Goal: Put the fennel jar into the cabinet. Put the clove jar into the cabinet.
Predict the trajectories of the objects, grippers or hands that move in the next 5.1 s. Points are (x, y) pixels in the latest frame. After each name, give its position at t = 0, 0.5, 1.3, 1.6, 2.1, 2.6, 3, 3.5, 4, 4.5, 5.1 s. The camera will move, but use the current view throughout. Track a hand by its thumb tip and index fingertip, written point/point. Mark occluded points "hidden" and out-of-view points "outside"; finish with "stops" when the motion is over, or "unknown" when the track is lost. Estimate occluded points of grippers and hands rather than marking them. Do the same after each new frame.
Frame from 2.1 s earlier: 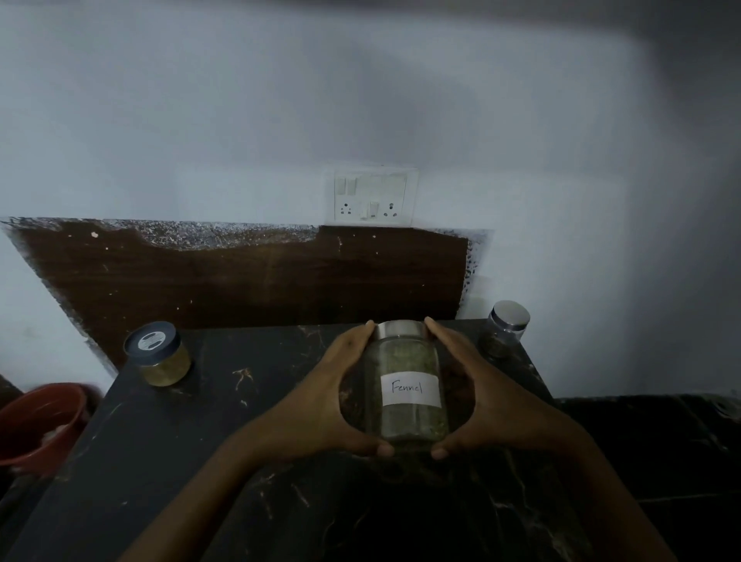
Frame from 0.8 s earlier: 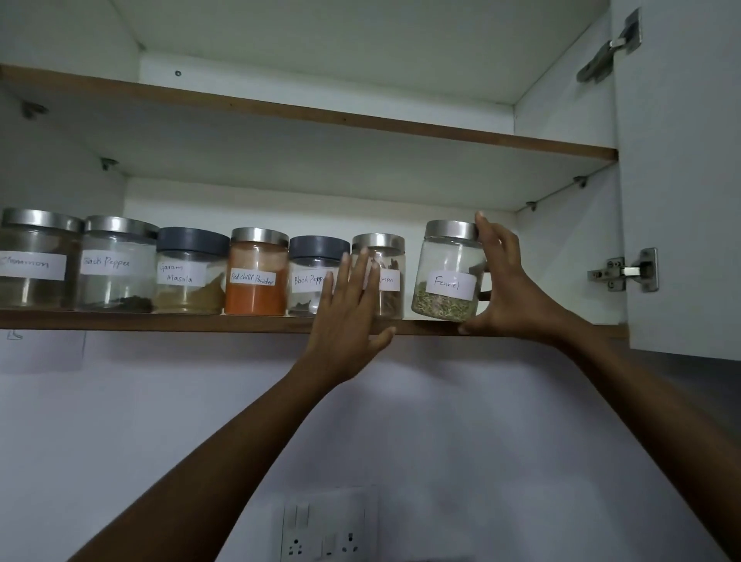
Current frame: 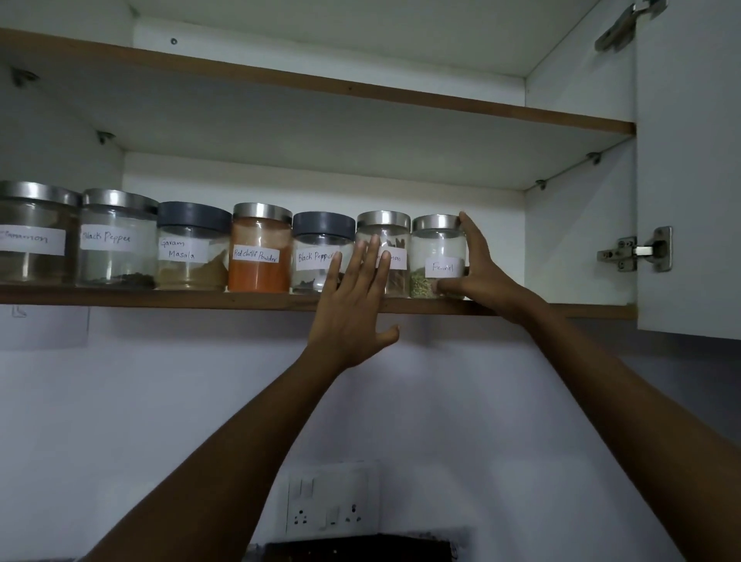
left hand: (401, 324)/(382, 250) (460, 398)/(467, 384) outside outside outside outside unknown
right hand: (433, 290)/(459, 216) (503, 396)/(496, 357) outside outside outside outside outside unknown

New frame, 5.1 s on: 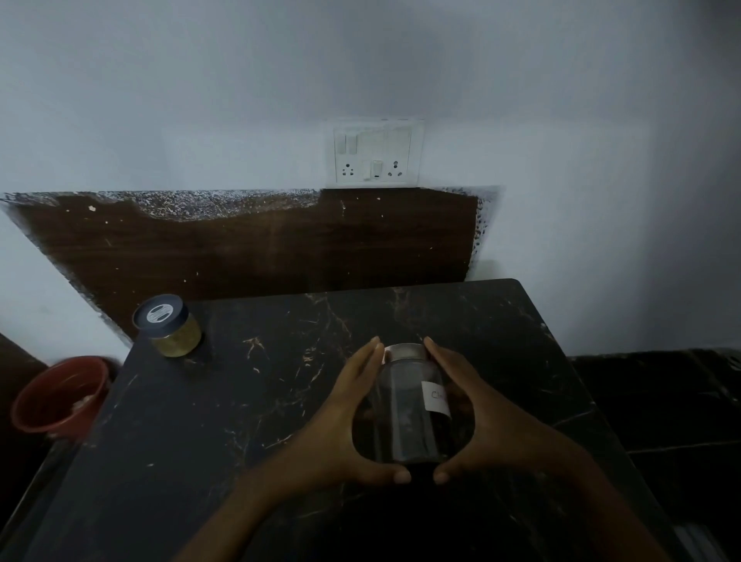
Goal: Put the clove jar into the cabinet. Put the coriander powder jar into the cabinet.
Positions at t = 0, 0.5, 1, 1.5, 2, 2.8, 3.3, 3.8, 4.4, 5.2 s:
cloves jar with steel lid: (413, 404) (410, 401) (411, 387) (442, 228) outside outside outside outside stops
left hand: (413, 476)/(387, 335) (416, 477)/(384, 332) (411, 463)/(385, 321) (444, 304)/(427, 138) outside outside outside outside (188, 192)/(203, 172) (158, 332)/(116, 307)
right hand: (430, 471)/(429, 336) (428, 472)/(426, 334) (432, 460)/(429, 315) (460, 307)/(488, 126) outside outside outside outside (240, 211)/(219, 142) (172, 334)/(172, 302)

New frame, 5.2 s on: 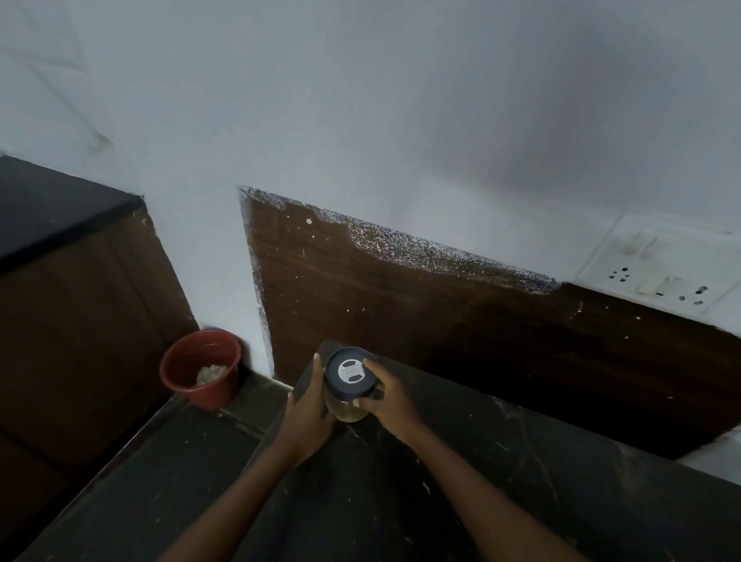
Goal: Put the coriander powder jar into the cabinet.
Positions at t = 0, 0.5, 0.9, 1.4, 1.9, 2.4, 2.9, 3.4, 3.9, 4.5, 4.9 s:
coriander powder jar with grey lid: (350, 385) (471, 415) outside hidden hidden hidden hidden hidden hidden hidden hidden
left hand: (345, 399)/(315, 350) (459, 464)/(436, 348) outside outside unknown
right hand: (355, 403)/(363, 360) (489, 400)/(484, 370) outside unknown

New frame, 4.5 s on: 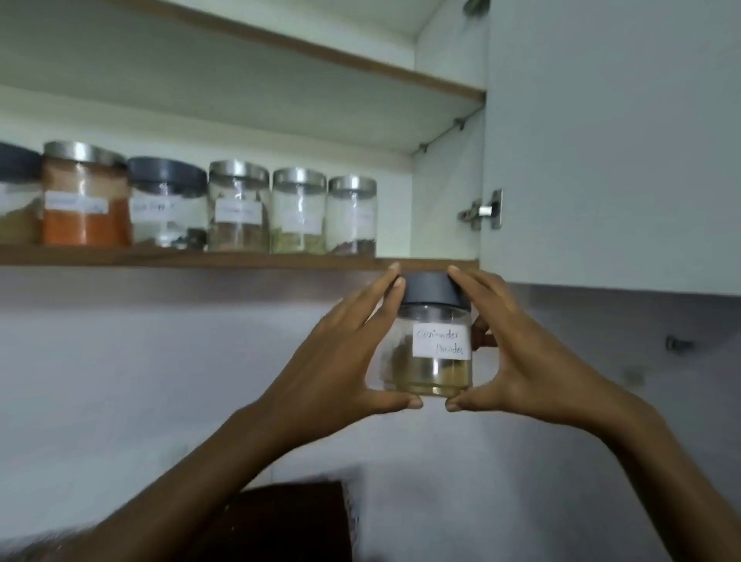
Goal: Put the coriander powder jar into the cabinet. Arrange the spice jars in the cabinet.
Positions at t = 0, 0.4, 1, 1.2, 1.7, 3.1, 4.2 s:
coriander powder jar with grey lid: (430, 335) (441, 210) (400, 224) (399, 224) (425, 213) stops
left hand: (429, 409)/(404, 273) (367, 268)/(342, 214) (340, 295)/(322, 235) (339, 301)/(322, 236) (256, 282)/(260, 228) outside outside
right hand: (445, 413)/(444, 266) (456, 260)/(468, 155) (411, 253)/(416, 181) (406, 252)/(412, 184) (359, 219)/(356, 186) outside outside

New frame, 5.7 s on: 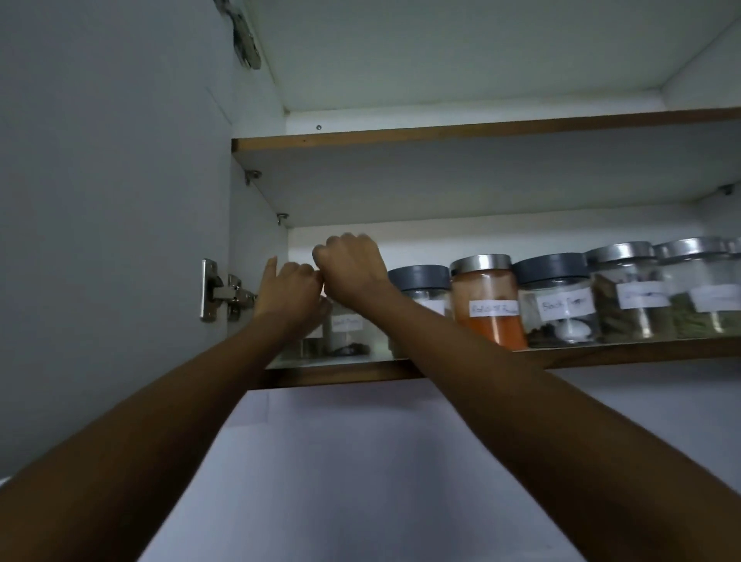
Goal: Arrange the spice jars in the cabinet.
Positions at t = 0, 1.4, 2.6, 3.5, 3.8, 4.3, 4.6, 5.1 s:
garam masala jar with grey lid: (421, 297) (433, 314) (408, 326) (441, 323) stops
red chilli powder jar with steel lid: (487, 302) (484, 306) (441, 318) (448, 325) stops
left hand: (335, 294)/(321, 282) (425, 327)/(415, 273) (405, 333)/(397, 291) (405, 312)/(404, 285) (435, 276)/(430, 260) (579, 261)/(559, 225) (579, 329)/(554, 268) (563, 334)/(545, 265)
right hand: (328, 262)/(325, 257) (486, 317)/(475, 268) (448, 324)/(424, 279) (443, 290)/(442, 278) (471, 262)/(467, 240) (596, 248)/(607, 250) (650, 313)/(625, 258) (640, 320)/(611, 259)

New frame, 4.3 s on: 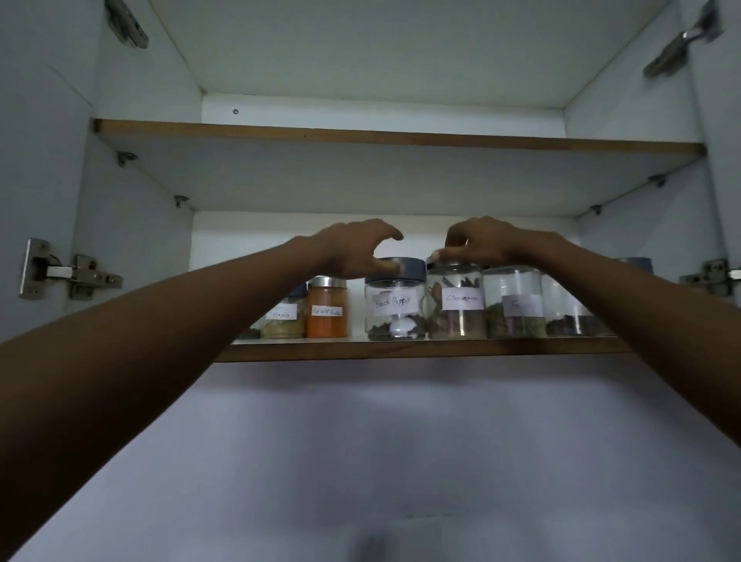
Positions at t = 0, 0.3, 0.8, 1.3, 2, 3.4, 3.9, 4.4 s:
fennel jar with steel lid: (515, 301) (515, 301) (515, 301) (515, 301) (515, 301) (515, 301) (515, 301) (606, 298)
cloves jar with steel lid: (568, 309) (568, 309) (568, 309) (568, 309) (568, 309) (568, 309) (568, 309) (582, 298)
black pepper jar with grey lid: (396, 299) (401, 298) (396, 301) (382, 305) (377, 308) (387, 312) stops
cinnamon stick jar with steel lid: (456, 298) (459, 295) (453, 298) (427, 302) (413, 307) (419, 307) stops
left hand: (404, 265)/(403, 231) (403, 325)/(399, 270) (395, 329)/(396, 266) (380, 328)/(380, 273) (378, 329)/(377, 278) (387, 270)/(389, 248) (507, 260)/(496, 223) (521, 308)/(516, 250)
right hand: (428, 255)/(448, 257) (462, 315)/(460, 266) (461, 320)/(452, 265) (435, 323)/(421, 268) (419, 321)/(408, 273) (421, 247)/(418, 242) (537, 219)/(543, 215) (557, 282)/(556, 251)

